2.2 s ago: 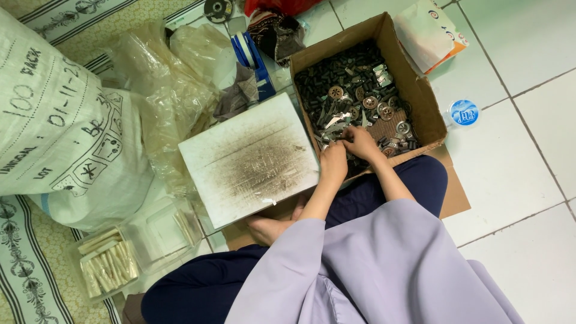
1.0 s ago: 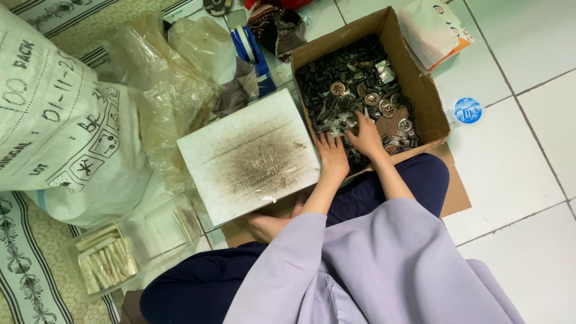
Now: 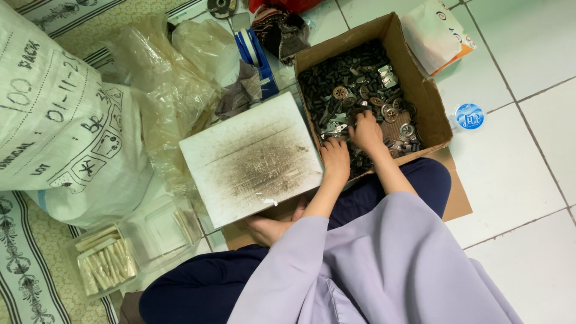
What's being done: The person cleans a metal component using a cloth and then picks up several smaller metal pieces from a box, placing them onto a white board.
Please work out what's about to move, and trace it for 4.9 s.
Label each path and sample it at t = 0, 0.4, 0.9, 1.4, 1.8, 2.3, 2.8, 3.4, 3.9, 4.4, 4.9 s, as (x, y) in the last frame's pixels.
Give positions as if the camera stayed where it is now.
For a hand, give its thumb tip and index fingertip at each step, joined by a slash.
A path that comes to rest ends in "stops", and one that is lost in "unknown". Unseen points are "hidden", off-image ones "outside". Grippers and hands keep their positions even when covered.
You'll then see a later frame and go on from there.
small flat silver metal piece: hidden hidden (348, 124) (352, 129) (356, 130) (354, 123) (356, 122) (351, 121) (295, 148) (290, 146) (295, 146)
left hand: (342, 149)/(338, 144) (346, 156)/(340, 145) (344, 124)/(337, 119) (349, 124)/(349, 124) (351, 125)/(350, 126) (353, 126)/(351, 116) (354, 126)/(353, 116) (350, 124)/(348, 116) (296, 152)/(292, 145) (291, 151)/(285, 144) (293, 152)/(284, 141)
right hand: (349, 129)/(358, 119) (346, 130)/(350, 126) (350, 123)/(349, 121) (360, 135)/(357, 124) (358, 135)/(360, 131) (356, 125)/(355, 121) (359, 124)/(359, 117) (355, 124)/(356, 115) (299, 151)/(297, 143) (300, 145)/(297, 141) (321, 134)/(320, 124)

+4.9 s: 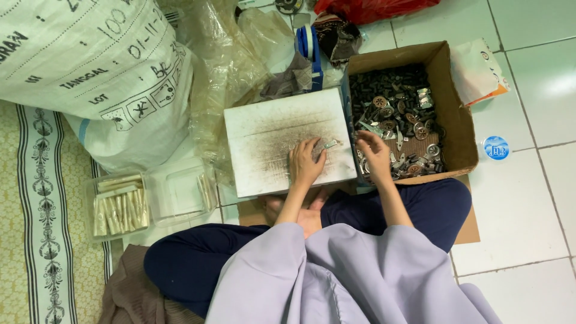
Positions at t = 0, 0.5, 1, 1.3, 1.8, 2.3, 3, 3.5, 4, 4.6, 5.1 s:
small flat silver metal piece: hidden hidden hidden hidden hidden (389, 142) (391, 135) (387, 137) (387, 134) (390, 133) (378, 139)
left hand: (326, 151)/(319, 139) (381, 152)/(385, 140) (367, 161)/(365, 159) (369, 175)/(363, 165) (365, 172)/(364, 173) (390, 146)/(380, 140) (391, 133)/(390, 129) (384, 131)/(380, 129) (386, 129)/(382, 129) (383, 131)/(386, 128) (376, 144)/(377, 137)
right hand: (358, 139)/(358, 130) (368, 153)/(373, 144) (374, 161)/(382, 144) (369, 164)/(380, 154) (370, 165)/(377, 165) (400, 134)/(396, 132) (393, 132)/(394, 129) (393, 136)/(390, 132) (389, 132)/(390, 130) (397, 130)/(397, 128) (377, 141)/(378, 139)

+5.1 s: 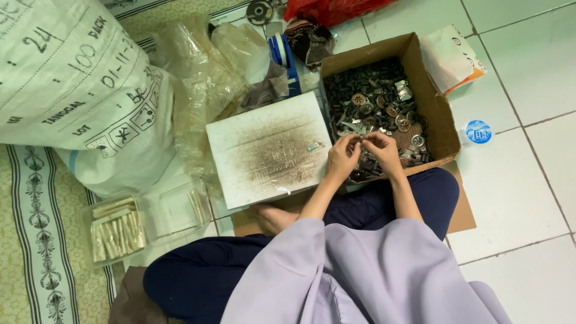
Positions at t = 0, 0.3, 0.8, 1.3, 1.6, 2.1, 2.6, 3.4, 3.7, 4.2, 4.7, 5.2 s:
small flat silver metal piece: (312, 147) (312, 147) (313, 146) (314, 145) (313, 143) (291, 147) (295, 145) hidden hidden (312, 138) (311, 141) (317, 142)
small flat silver metal piece: (361, 138) (313, 154) (296, 153) (297, 152) (295, 148) (269, 142) (277, 143) (293, 148) stops
left hand: (359, 143)/(360, 136) (309, 155)/(311, 152) (292, 157)/(293, 152) (297, 155)/(294, 148) (297, 152)/(292, 148) (270, 144)/(267, 141) (277, 145)/(273, 141) (295, 150)/(292, 145) (295, 150)/(292, 146) (298, 150)/(293, 146) (297, 150)/(293, 146) (311, 137)/(308, 128)
right hand: (360, 140)/(361, 138) (318, 154)/(316, 152) (300, 155)/(298, 152) (321, 144)/(315, 138) (321, 143)/(315, 136) (294, 152)/(291, 146) (304, 144)/(300, 143) (304, 153)/(298, 135) (304, 153)/(299, 141) (325, 140)/(319, 128) (316, 144)/(314, 135) (332, 137)/(325, 127)

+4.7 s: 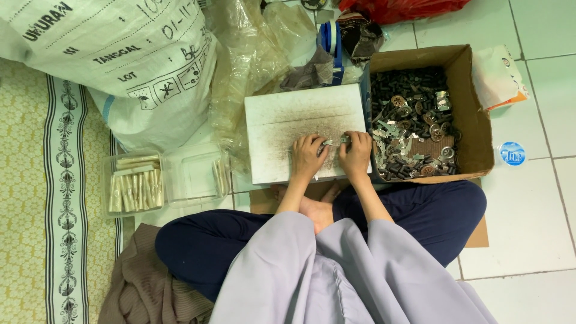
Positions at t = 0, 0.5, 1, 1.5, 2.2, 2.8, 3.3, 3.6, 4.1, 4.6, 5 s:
small flat silver metal piece: hidden hidden hidden hidden hidden (393, 149) (399, 142) (400, 139) (407, 139) (393, 141) (323, 153)
left hand: (328, 146)/(325, 141) (346, 135)/(345, 126) (386, 163)/(389, 148) (382, 163)/(382, 159) (380, 172)/(381, 168) (397, 152)/(395, 148) (404, 140)/(400, 141) (400, 136)/(396, 140) (411, 136)/(409, 135) (395, 146)/(395, 140) (320, 153)/(322, 148)
right hand: (346, 144)/(345, 135) (367, 139)/(363, 128) (382, 157)/(389, 152) (388, 159)/(400, 151) (387, 162)/(386, 160) (404, 148)/(400, 144) (407, 144)/(405, 141) (405, 137)/(405, 134) (413, 135)/(414, 133) (397, 141)/(399, 137) (331, 153)/(329, 152)

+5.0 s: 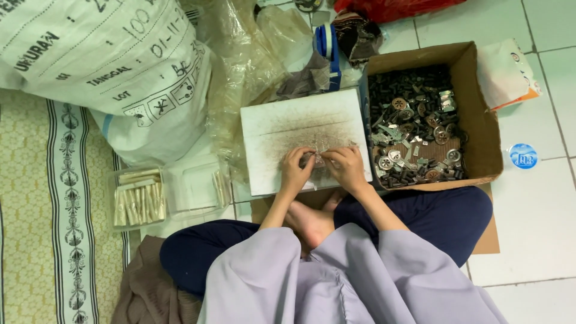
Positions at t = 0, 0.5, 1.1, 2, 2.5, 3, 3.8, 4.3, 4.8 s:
small flat silver metal piece: (318, 155) (301, 151) (301, 156) (300, 151) stops
left hand: (313, 156)/(315, 151) (300, 159)/(299, 153) (300, 159)/(297, 154) (395, 148)/(386, 125) (393, 174)/(395, 144) (391, 168)/(393, 155) (395, 143)/(386, 136) (407, 136)/(406, 138) (401, 152)/(398, 156)
right hand: (323, 156)/(321, 155) (305, 159)/(301, 156) (306, 159)/(307, 154) (398, 149)/(407, 143) (398, 164)/(411, 151) (399, 163)/(402, 157) (416, 138)/(419, 133) (415, 137)/(417, 133) (409, 142)/(413, 134)

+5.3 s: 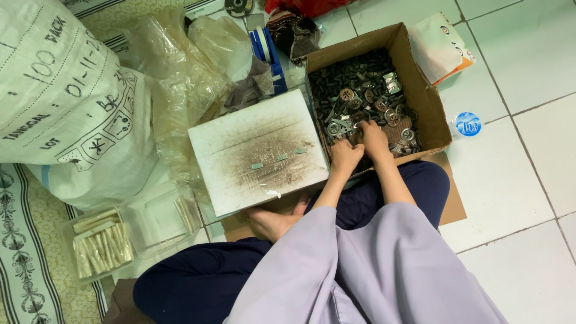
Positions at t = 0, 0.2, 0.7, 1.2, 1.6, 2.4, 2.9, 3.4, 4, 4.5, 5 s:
small flat silver metal piece: hidden hidden (352, 130) (354, 127) (357, 129) (296, 136) stops
left hand: (356, 148)/(352, 153) (356, 146)/(354, 152) (349, 134)/(346, 127) (349, 131)/(349, 128) (353, 132)/(355, 130) (284, 156)/(279, 150) (283, 160)/(278, 154) (283, 162)/(277, 156) (284, 163)/(274, 149) (356, 147)/(352, 127) (345, 142)/(344, 136)
right hand: (358, 139)/(361, 127) (357, 136)/(361, 125) (357, 131)/(356, 127) (354, 132)/(357, 125) (357, 130)/(360, 123) (298, 138)/(296, 138) (294, 148)/(291, 138) (294, 143)/(295, 137) (305, 135)/(300, 129) (361, 139)/(366, 134) (354, 130)/(357, 117)

